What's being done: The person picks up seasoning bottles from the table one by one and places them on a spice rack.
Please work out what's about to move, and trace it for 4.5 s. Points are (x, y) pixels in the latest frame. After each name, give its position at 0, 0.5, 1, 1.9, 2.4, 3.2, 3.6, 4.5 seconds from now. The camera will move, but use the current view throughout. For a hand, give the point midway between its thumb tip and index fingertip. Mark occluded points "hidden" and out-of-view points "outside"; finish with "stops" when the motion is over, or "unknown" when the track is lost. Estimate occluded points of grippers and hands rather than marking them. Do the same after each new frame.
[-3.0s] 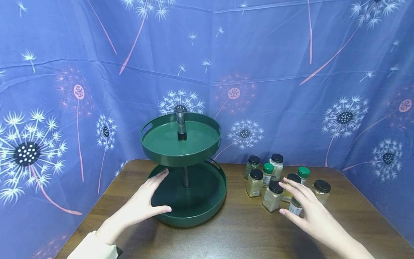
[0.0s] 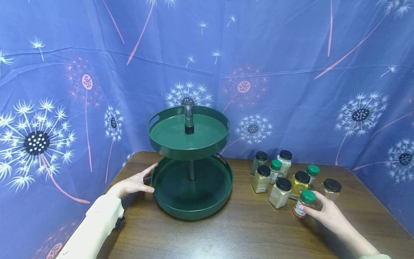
small green-capped bottle of red spice: (303, 204) (303, 203) (304, 202) (306, 190) (301, 178) (282, 159) (264, 155) (231, 153)
right hand: (307, 202) (307, 202) (310, 200) (314, 186) (309, 173) (287, 154) (269, 148) (234, 148)

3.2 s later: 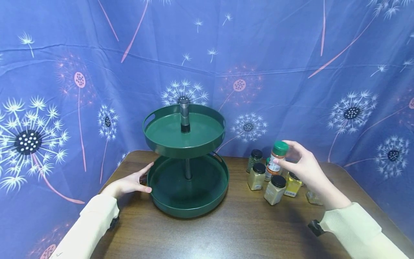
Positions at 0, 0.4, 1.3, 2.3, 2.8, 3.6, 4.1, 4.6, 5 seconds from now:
small green-capped bottle of red spice: (278, 157) (260, 153) (227, 151) (215, 158) stops
right hand: (282, 152) (265, 146) (230, 146) (218, 154) (217, 155) (217, 154) (220, 147) (230, 141) (246, 138)

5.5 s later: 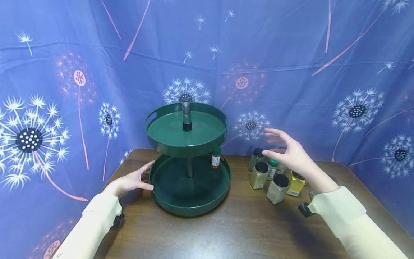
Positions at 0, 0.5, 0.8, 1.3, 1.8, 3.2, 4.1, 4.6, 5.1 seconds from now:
black-capped jar of pale beige powder: (278, 189) (278, 189) (278, 189) (278, 189) (278, 189) (278, 189) (278, 189) (279, 186) (282, 179)
right hand: (269, 141) (284, 154) (290, 162) (293, 174) (288, 181) (286, 186) (286, 185) (288, 182) (292, 174)

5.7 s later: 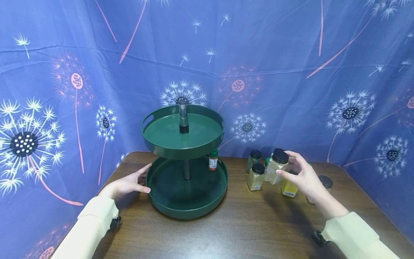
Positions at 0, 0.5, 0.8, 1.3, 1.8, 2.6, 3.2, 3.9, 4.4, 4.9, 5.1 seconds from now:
black-capped jar of pale beige powder: (276, 167) (270, 160) (265, 157) (255, 152) (248, 153) (233, 159) (224, 161) (220, 165) (220, 167) stops
right hand: (285, 162) (280, 153) (274, 149) (264, 144) (257, 146) (241, 153) (230, 157) (226, 160) (225, 163) stops

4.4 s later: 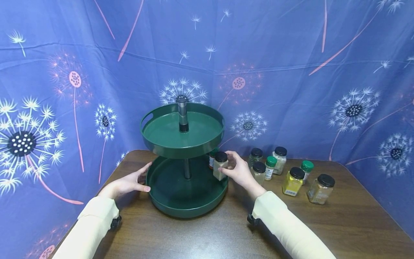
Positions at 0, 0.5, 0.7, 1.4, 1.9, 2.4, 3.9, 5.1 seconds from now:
right hand: (226, 162) (225, 165) (226, 165) (229, 161) (240, 156) (253, 151) (272, 159) (262, 171)

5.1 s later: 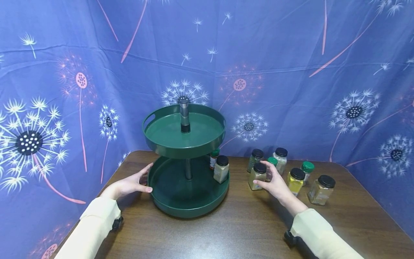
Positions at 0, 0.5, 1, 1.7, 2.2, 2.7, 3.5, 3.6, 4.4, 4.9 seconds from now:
black-capped jar of olive-tan powder: (257, 176) (257, 177) (257, 177) (257, 176) (256, 172) (254, 168) (248, 161) (247, 160) (234, 160) (225, 164)
right hand: (263, 172) (263, 173) (262, 173) (262, 174) (261, 168) (260, 165) (253, 157) (252, 156) (239, 155) (230, 160)

